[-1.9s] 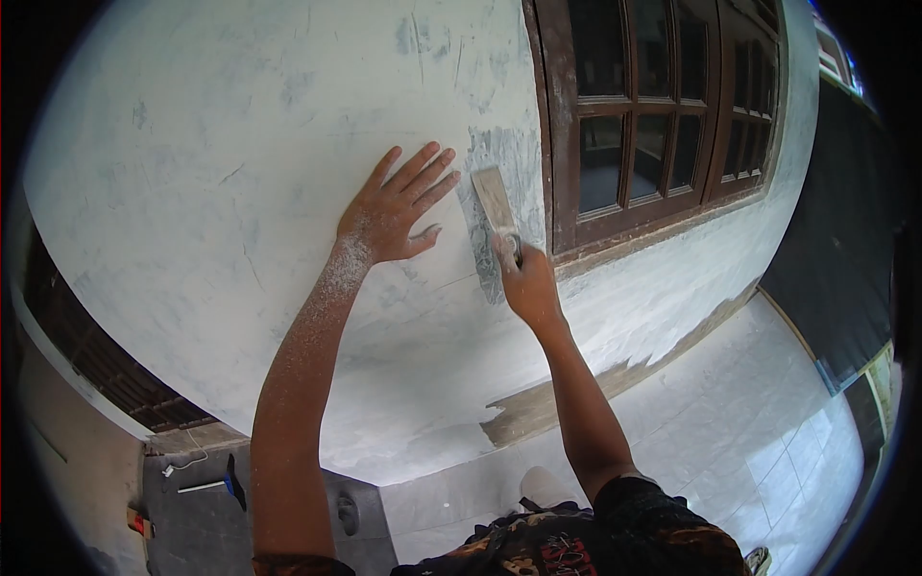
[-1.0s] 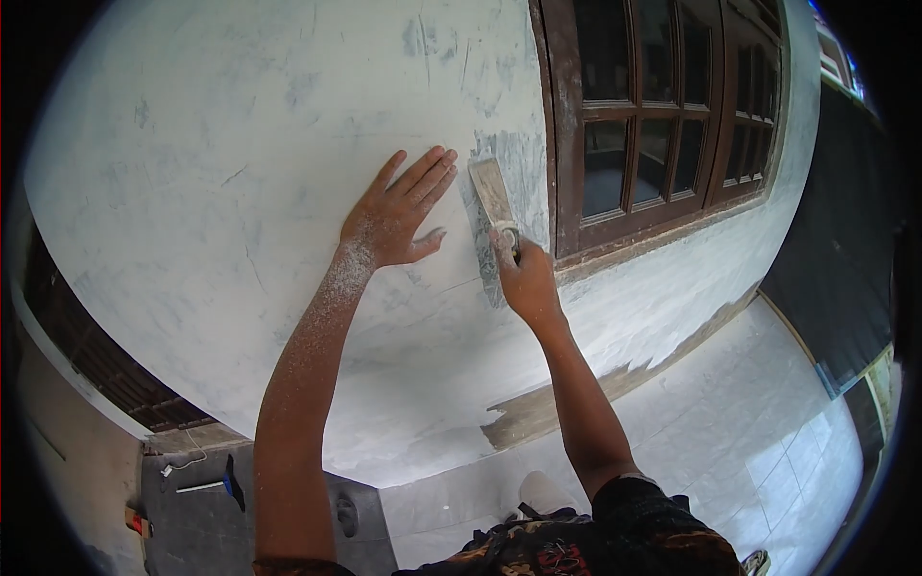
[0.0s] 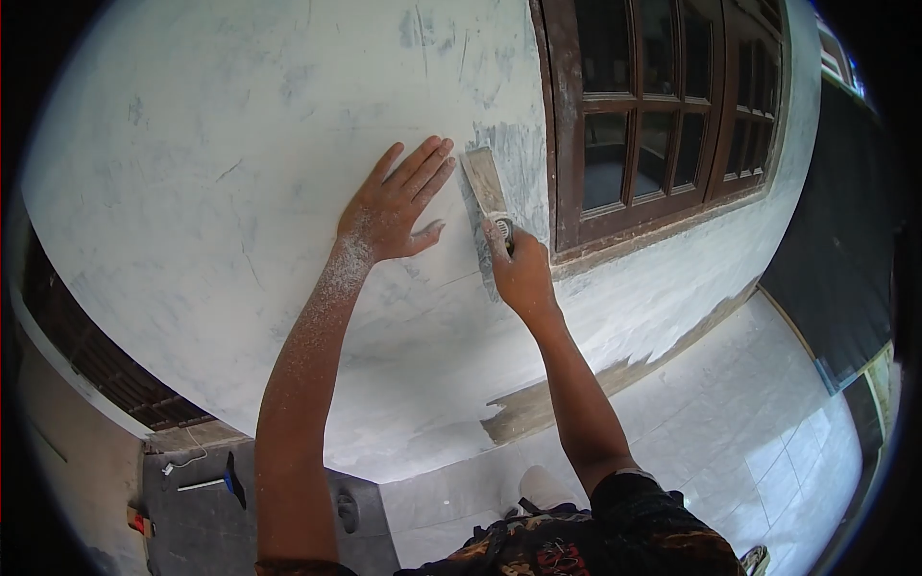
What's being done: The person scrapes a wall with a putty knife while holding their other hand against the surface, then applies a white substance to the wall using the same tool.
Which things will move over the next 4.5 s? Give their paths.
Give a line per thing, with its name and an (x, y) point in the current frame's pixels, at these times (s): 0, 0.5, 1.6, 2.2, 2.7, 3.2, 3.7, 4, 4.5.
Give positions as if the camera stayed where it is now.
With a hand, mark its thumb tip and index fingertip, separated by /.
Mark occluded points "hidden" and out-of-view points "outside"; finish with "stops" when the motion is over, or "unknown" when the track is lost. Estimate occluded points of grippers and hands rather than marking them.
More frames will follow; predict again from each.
metal putty knife: (491, 196) (490, 203) (486, 214) (481, 190) (485, 215) (484, 186) (484, 206) (478, 192) (481, 199)
right hand: (489, 230)/(501, 254) (487, 230)/(499, 254) (484, 239)/(494, 260) (479, 224)/(490, 247) (482, 237)/(491, 257) (483, 223)/(494, 247) (481, 232)/(492, 255) (475, 224)/(484, 245) (480, 226)/(489, 247)

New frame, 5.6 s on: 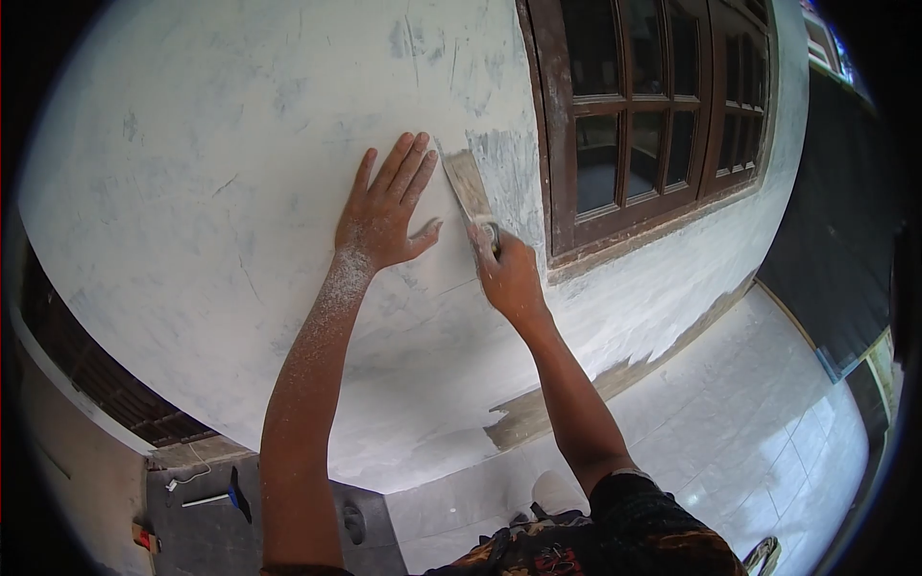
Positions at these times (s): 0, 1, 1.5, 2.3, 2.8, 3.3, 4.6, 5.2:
metal putty knife: (474, 199) (478, 210) (474, 188) (480, 186) (483, 209) (473, 174) (483, 208) (487, 195)

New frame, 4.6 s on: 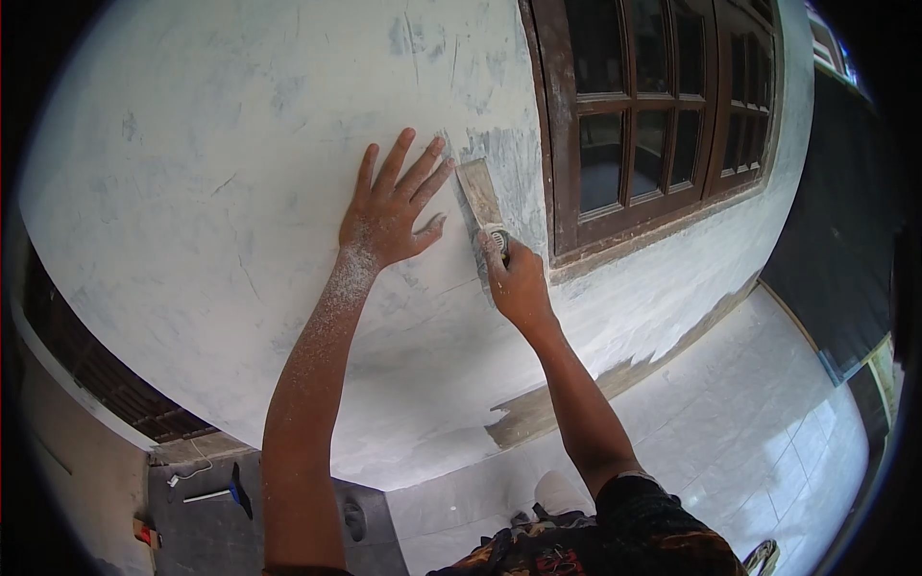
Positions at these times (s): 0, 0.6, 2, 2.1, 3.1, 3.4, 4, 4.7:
metal putty knife: (484, 207) (488, 194) (477, 177) (483, 202) (483, 173) (486, 175) (494, 201) (500, 207)
right hand: (485, 230)/(494, 249) (487, 222)/(494, 243) (475, 207)/(486, 235) (481, 227)/(493, 254) (483, 207)/(495, 235) (485, 212)/(499, 240) (491, 226)/(500, 248) (497, 226)/(508, 253)

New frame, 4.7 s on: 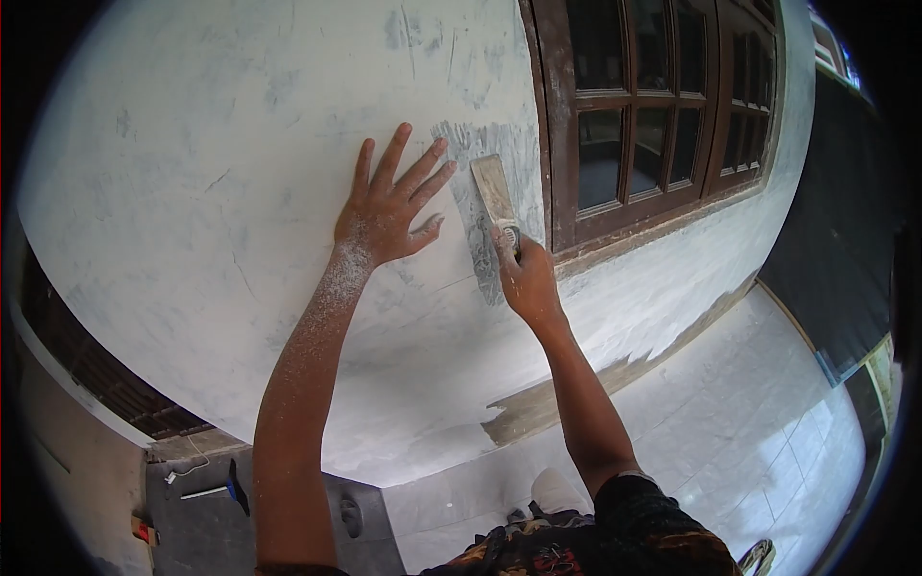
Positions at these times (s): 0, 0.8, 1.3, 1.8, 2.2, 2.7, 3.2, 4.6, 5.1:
metal putty knife: (497, 203) (488, 178) (480, 171) (497, 197) (504, 183) (485, 158) (491, 218) (502, 330) (495, 329)
left hand: (433, 220)/(450, 166) (433, 217)/(446, 161) (432, 216)/(435, 152) (432, 216)/(434, 151) (432, 214)/(435, 151) (433, 213)/(438, 151) (433, 213)/(443, 157) (449, 324)/(450, 289) unknown
right hand: (494, 223)/(505, 250) (488, 214)/(498, 237) (478, 202)/(490, 228) (494, 215)/(504, 241) (500, 208)/(512, 238) (484, 195)/(495, 218) (490, 242)/(496, 257) (499, 345)/(502, 360) (494, 347)/(501, 365)

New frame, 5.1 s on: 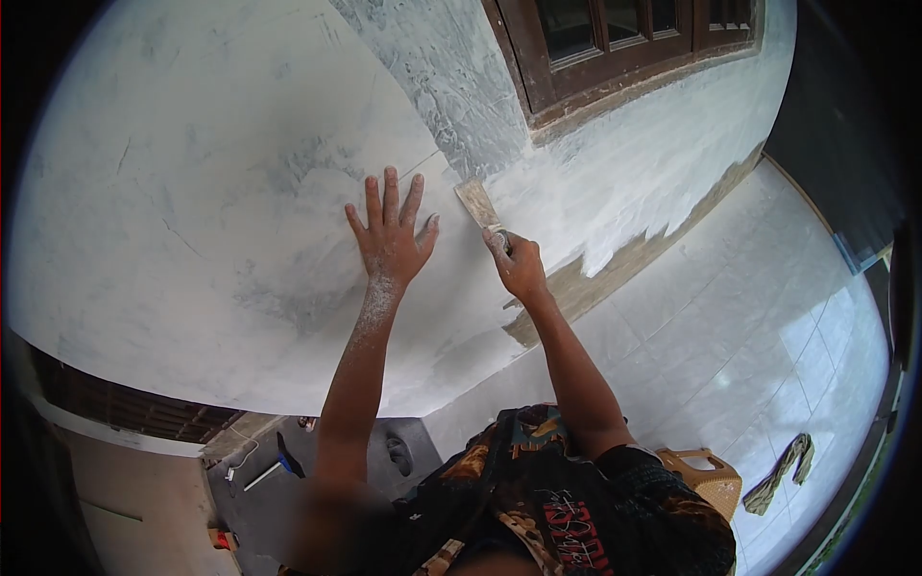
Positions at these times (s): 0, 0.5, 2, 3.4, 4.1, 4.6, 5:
metal putty knife: (484, 215) (488, 235) (467, 222) (471, 232) (461, 223) (469, 231) (466, 232)
right hand: (488, 234)/(501, 255) (487, 248)/(499, 265) (472, 246)/(481, 259) (472, 253)/(484, 268) stops

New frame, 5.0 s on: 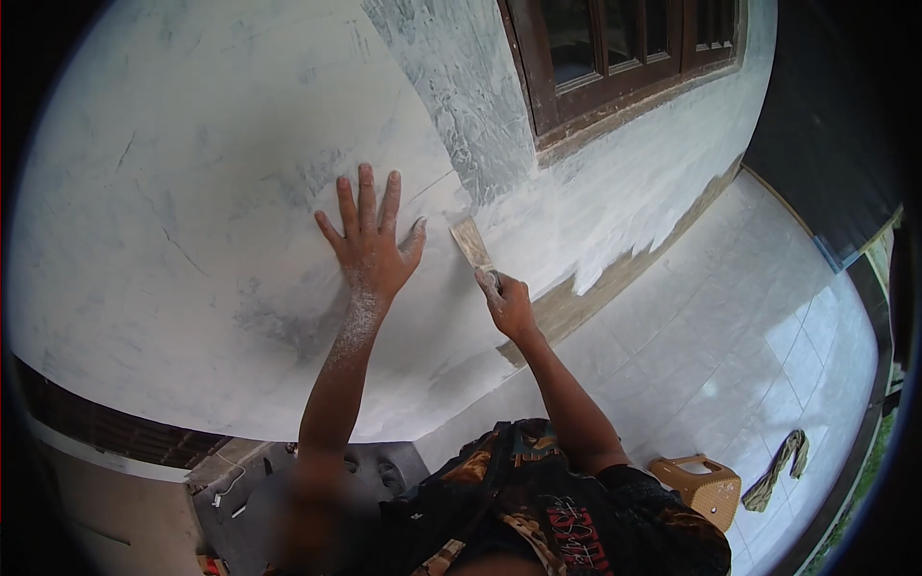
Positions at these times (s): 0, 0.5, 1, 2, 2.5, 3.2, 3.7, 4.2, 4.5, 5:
metal putty knife: (474, 252) (472, 248) (462, 227) (462, 226) (451, 201) (441, 176) (434, 162) (414, 118) (408, 114) (407, 112)
right hand: (477, 270)/(488, 289) (472, 268)/(480, 284) (459, 256)/(469, 262) (461, 252)/(473, 265) (448, 228)/(462, 239) (438, 209)/(454, 218) (429, 187)/(448, 196) (416, 162)/(437, 170) (410, 156)/(432, 165) (402, 144)/(425, 153)

